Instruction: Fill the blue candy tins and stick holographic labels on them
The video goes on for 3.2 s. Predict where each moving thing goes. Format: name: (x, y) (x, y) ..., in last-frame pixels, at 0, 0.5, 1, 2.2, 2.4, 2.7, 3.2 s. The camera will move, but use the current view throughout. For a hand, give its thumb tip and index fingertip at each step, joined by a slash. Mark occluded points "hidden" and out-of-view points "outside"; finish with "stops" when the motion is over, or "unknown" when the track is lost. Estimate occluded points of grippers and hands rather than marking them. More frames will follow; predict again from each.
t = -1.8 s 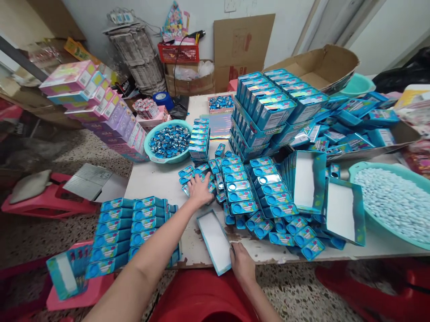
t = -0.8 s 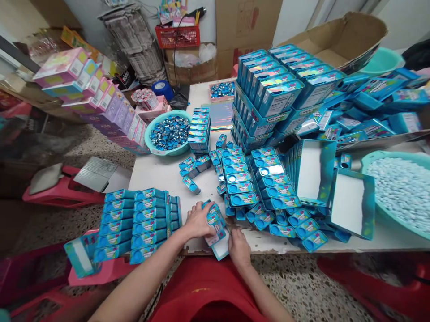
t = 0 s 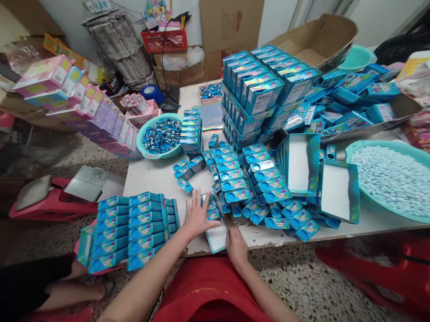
blue display tray with white inside: (215, 229) (214, 225) (212, 224) (209, 221) (208, 220) (208, 221) (210, 218)
bunch of blue candy tins: (210, 207) (209, 204) (205, 200) stops
bunch of blue candy tins: hidden hidden hidden (178, 173) (180, 196) (211, 224) (213, 227)
left hand: (218, 221)/(211, 193) (210, 219)/(217, 193) (191, 184)/(185, 185) (183, 184)/(174, 162) (186, 213)/(177, 176) (211, 244)/(212, 210) (213, 239)/(219, 214)
right hand: (230, 233)/(227, 231) (228, 232)/(225, 231) (227, 230)/(225, 230) (222, 230)/(224, 222) (223, 235)/(223, 225) stops

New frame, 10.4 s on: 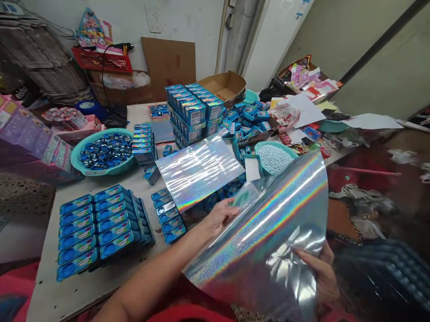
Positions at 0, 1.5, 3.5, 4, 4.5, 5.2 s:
single holographic label sheet: (272, 237) outside (92, 297) hidden hidden (117, 275)
stack of trays filled with blue tins: (76, 236) (76, 236) (76, 236) (83, 226) (88, 217) (91, 217)
stack of trays filled with blue tins: (117, 221) (117, 221) (117, 221) (122, 212) (124, 205) (124, 205)
left hand: (240, 207)/(238, 200) outside (47, 270)/(69, 259) unknown

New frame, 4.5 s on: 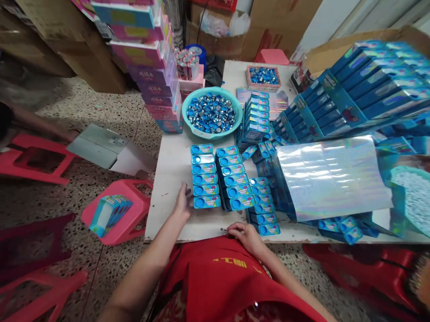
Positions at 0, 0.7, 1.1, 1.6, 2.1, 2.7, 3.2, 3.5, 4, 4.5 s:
single holographic label sheet: hidden (222, 238) (211, 235) (209, 235) (208, 235) (209, 235) (207, 236) (208, 236) (186, 267) outside
left hand: (184, 184)/(190, 186) (210, 237)/(210, 238) (214, 229)/(214, 226) (214, 220)/(215, 222) (213, 218)/(215, 222) (212, 223)/(213, 222) (209, 220)/(211, 222) (209, 220)/(210, 221) (170, 240)/(162, 235) (150, 308)/(151, 278)
right hand: (229, 232)/(228, 235) (228, 231)/(229, 231) (218, 227)/(216, 225) (223, 230)/(213, 221) (219, 227)/(214, 218) (218, 224)/(214, 217) (218, 227)/(212, 220) (219, 230)/(216, 226) (200, 267)/(201, 268) (186, 303)/(178, 287)

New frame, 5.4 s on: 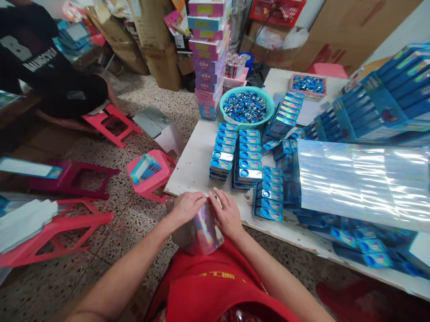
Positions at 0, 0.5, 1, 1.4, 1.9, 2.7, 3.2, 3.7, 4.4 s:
single holographic label sheet: (200, 228) (203, 217) (208, 227) (208, 212) (208, 195) (205, 181) (205, 181) (205, 181) (214, 193)
small holographic label: hidden (213, 199) (238, 185) (232, 203) (250, 179) (217, 165) (214, 163) (219, 166) (222, 166)
left hand: (206, 198)/(204, 205) (203, 192)/(203, 195) (218, 213)/(217, 215) (193, 203)/(194, 205) (193, 187)/(194, 190) (210, 160)/(214, 166) (207, 155)/(210, 156) (205, 165)/(207, 164) (218, 192)/(217, 197)
right hand: (215, 206)/(207, 193) (218, 216)/(215, 213) (224, 215)/(234, 193) (230, 212)/(235, 196) (250, 183)/(248, 180) (222, 159)/(221, 161) (221, 158)/(218, 160) (225, 162)/(225, 158) (235, 193)/(230, 186)

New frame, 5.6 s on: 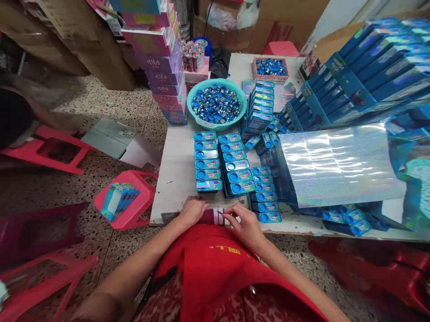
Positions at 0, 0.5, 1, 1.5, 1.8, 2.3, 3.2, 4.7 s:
single holographic label sheet: (210, 217) (199, 219) (199, 219) (199, 219) (205, 218) stops
small holographic label: (220, 214) (207, 191) (201, 174) (205, 174) (209, 174) (209, 174) (209, 174) hidden
small holographic label: hidden hidden hidden hidden hidden hidden (209, 205) (202, 163)
left hand: (207, 205)/(207, 206) (203, 192)/(204, 196) (194, 171)/(195, 169) (199, 188)/(198, 174) (203, 213)/(204, 214) (203, 205)/(204, 208) (199, 207)/(199, 190) (200, 176)/(196, 160)
right hand: (225, 213)/(225, 216) (214, 191)/(214, 193) (210, 171)/(211, 173) (204, 187)/(207, 171) (215, 199)/(210, 187) (214, 217)/(206, 205) (218, 203)/(218, 207) (204, 175)/(205, 163)

